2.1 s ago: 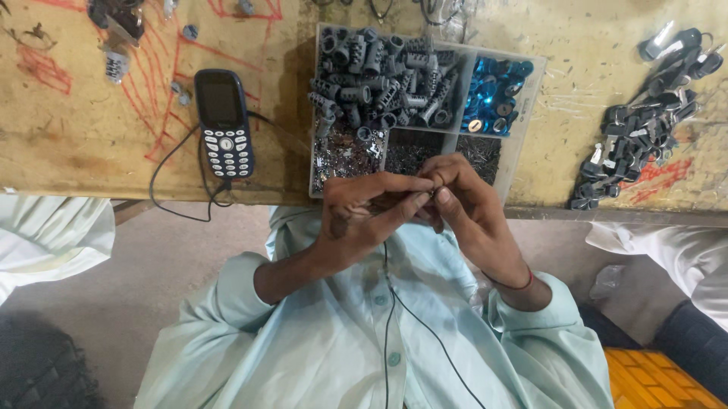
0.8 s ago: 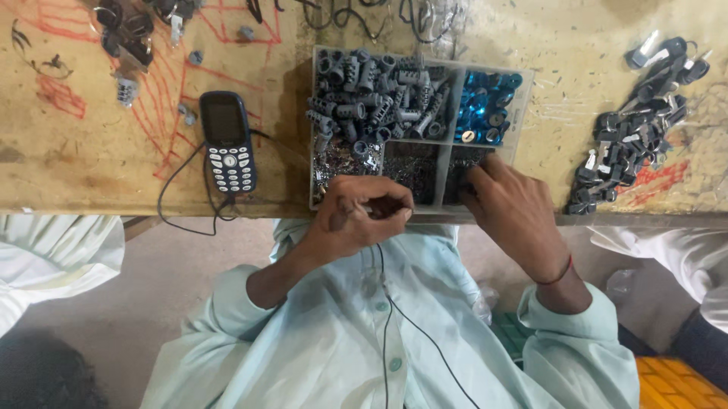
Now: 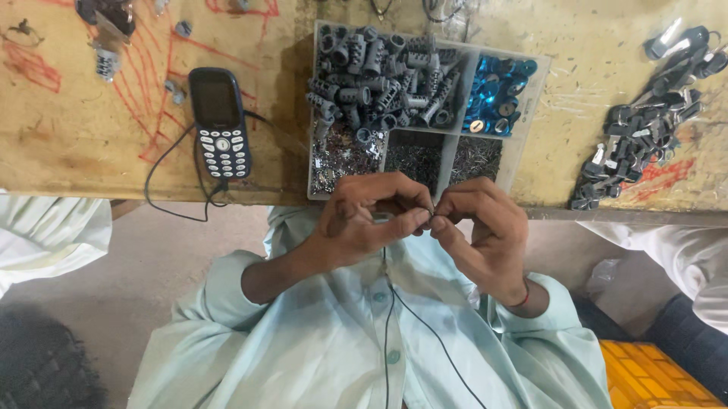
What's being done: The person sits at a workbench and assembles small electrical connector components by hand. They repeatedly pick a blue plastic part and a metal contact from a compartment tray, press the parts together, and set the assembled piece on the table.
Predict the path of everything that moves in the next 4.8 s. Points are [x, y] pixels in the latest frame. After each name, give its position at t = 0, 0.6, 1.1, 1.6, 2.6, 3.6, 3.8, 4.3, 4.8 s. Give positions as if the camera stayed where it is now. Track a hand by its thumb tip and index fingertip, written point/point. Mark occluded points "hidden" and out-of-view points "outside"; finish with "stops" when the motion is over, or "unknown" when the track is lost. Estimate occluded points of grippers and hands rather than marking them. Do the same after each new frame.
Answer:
gray slotted plastic cylinder: hidden hidden [445, 200] [437, 198] [439, 209] [427, 215] [431, 217] [430, 244] [420, 204]
shiny blue cap: hidden hidden hidden hidden hidden [437, 216] [440, 219] [443, 247] [459, 198]
left hand: [417, 216]/[421, 208] [414, 201]/[416, 202] [414, 209]/[419, 207] [426, 220]/[420, 213] [440, 231]/[435, 193] [422, 220]/[423, 200] [429, 231]/[425, 215] [420, 245]/[420, 231] [403, 223]/[423, 208]
right hand: [439, 220]/[444, 212] [448, 122]/[459, 112] [438, 217]/[444, 183] [450, 203]/[439, 189] [442, 204]/[451, 174] [448, 224]/[454, 210] [452, 227]/[457, 218] [461, 256]/[464, 243] [468, 204]/[460, 186]

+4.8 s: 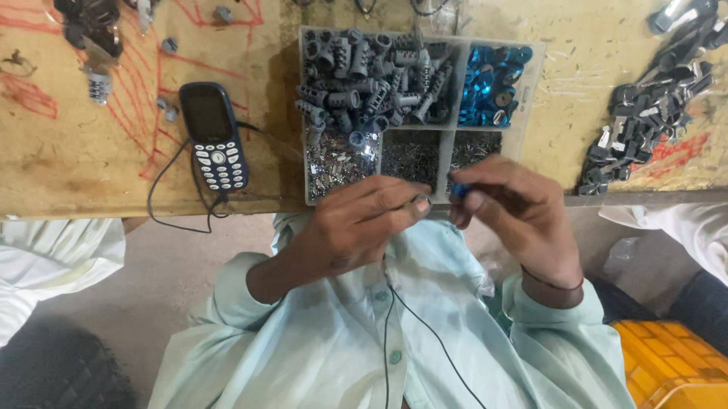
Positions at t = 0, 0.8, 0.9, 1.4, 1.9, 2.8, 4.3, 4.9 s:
gray slotted plastic cylinder: [419, 201] [415, 214] [414, 213] [411, 205] [411, 198] [421, 203] [536, 116] [536, 116]
shiny blue cap: [460, 192] [419, 213] [414, 227] [421, 208] [423, 201] [434, 207] [540, 124] [540, 124]
black-headed keys on a ring: hidden hidden hidden [609, 111] [527, 135] [598, 123] [541, 146] [541, 146]
left hand: [404, 221]/[421, 206] [410, 234]/[407, 226] [408, 245]/[413, 228] [415, 214]/[427, 195] [416, 208]/[429, 190] [425, 217]/[437, 196] [340, 183]/[339, 175] [398, 188]/[385, 182]
right hand: [469, 198]/[460, 179] [438, 221]/[443, 203] [432, 230]/[434, 203] [583, 136]/[589, 121] [636, 133]/[640, 123] [615, 124]/[617, 121] [416, 180]/[413, 165] [429, 172]/[435, 166]

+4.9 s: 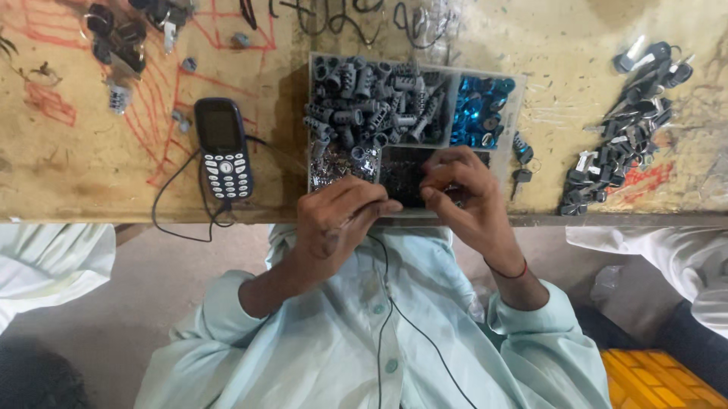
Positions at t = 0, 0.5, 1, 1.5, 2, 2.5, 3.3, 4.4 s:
left hand: [393, 205]/[381, 199] [392, 203]/[399, 191] [412, 220]/[419, 210] [406, 228]/[417, 210] [405, 223]/[407, 210] [418, 215]/[423, 208] [413, 221]/[417, 215] [413, 228]/[418, 225]
right hand: [422, 192]/[427, 186] [432, 205]/[431, 201] [432, 221]/[432, 215] [426, 231]/[434, 218] [459, 197]/[465, 190] [433, 217]/[446, 208] [430, 220]/[441, 217] [448, 144]/[438, 127]

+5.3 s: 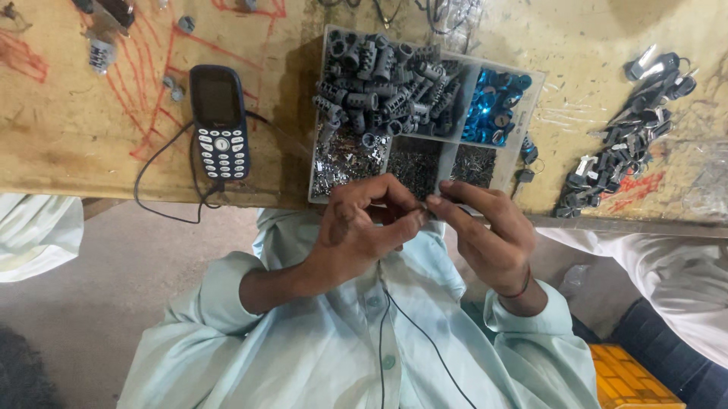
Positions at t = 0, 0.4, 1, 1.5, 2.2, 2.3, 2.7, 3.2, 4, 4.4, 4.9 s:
gray slotted plastic cylinder: [527, 144] [527, 144] [527, 144] [527, 144] [527, 144] [527, 144] [527, 144] [446, 159] hidden hidden hidden
shiny blue cap: [528, 151] [528, 151] [528, 151] [528, 151] [528, 151] [528, 151] [528, 151] [451, 169] hidden hidden hidden
black-headed keys on a ring: [526, 170] [526, 170] [526, 170] [526, 170] [526, 170] [526, 170] [521, 176] [473, 198] hidden hidden hidden
gray slotted plastic cylinder: [433, 204] [429, 207] [419, 213] [429, 200] [436, 205] [427, 211] [420, 218] [424, 214] hidden hidden hidden
shiny blue cap: hidden hidden hidden [478, 179] [440, 210] [431, 211] [430, 220] [433, 215] hidden hidden hidden
left hand: [422, 218]/[414, 216] [421, 218]/[413, 216] [416, 219]/[421, 208] [408, 213]/[428, 203] [420, 226]/[420, 220] [420, 231]/[421, 221] [427, 223]/[433, 204] [425, 225]/[435, 205] [360, 199]/[355, 183] [348, 195]/[352, 180] [356, 192]/[357, 180]
right hand: [452, 214]/[438, 200] [452, 219]/[437, 208] [507, 100]/[512, 93] [474, 195]/[480, 167] [452, 214]/[455, 205] [442, 215]/[447, 199] [517, 195]/[528, 184] [462, 209]/[504, 202] [463, 151]/[486, 101] [411, 188]/[419, 177] [406, 182]/[411, 174]

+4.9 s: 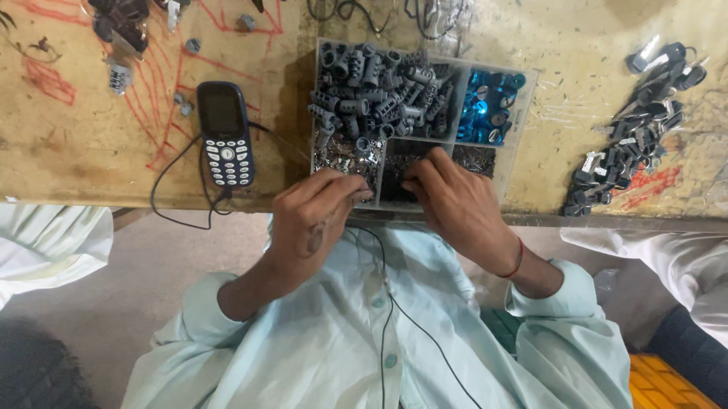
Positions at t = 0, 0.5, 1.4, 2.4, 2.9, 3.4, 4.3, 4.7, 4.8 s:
left hand: [360, 197]/[360, 185] [408, 194]/[408, 183] [416, 206]/[419, 193] [444, 230]/[452, 211] [462, 244]/[472, 230] [456, 242]/[462, 226] [423, 221]/[432, 212] [387, 228]/[393, 219] [389, 230]/[396, 219]
right hand: [410, 187]/[415, 178] [429, 191]/[426, 197] [436, 200]/[434, 187] unknown

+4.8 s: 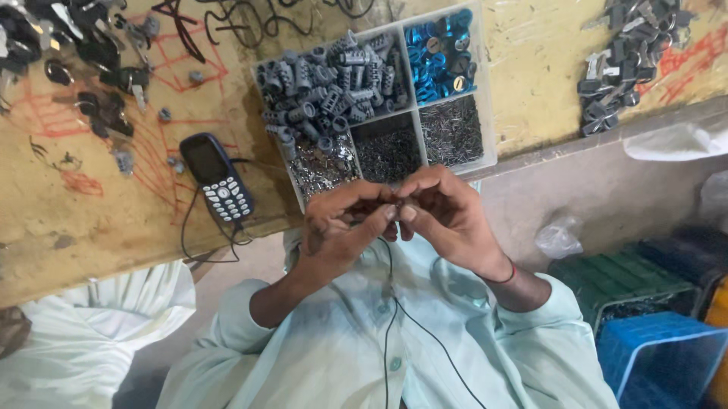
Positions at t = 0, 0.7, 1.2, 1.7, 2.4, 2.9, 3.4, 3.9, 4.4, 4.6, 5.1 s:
gray slotted plastic cylinder: hidden hidden hidden hidden hidden hidden hidden hidden hidden [390, 70] [441, 169]
left hand: [389, 212]/[395, 199] [387, 165]/[386, 155] [408, 141]/[410, 127] [411, 157]/[411, 142] [412, 200]/[417, 189] [409, 203]/[410, 187] [413, 204]/[422, 198] [411, 211]/[415, 196] [410, 185]/[416, 177] [412, 182]/[416, 175] [420, 186]/[423, 185]
right hand: [414, 208]/[411, 194] [458, 124]/[467, 107] [458, 108]/[461, 88] [457, 113]/[458, 116] [437, 192]/[441, 183] [440, 193]/[444, 179] [440, 187]/[438, 188] [439, 189]/[434, 186] [425, 86]/[418, 76] [402, 82]/[402, 66] [449, 174]/[426, 151]

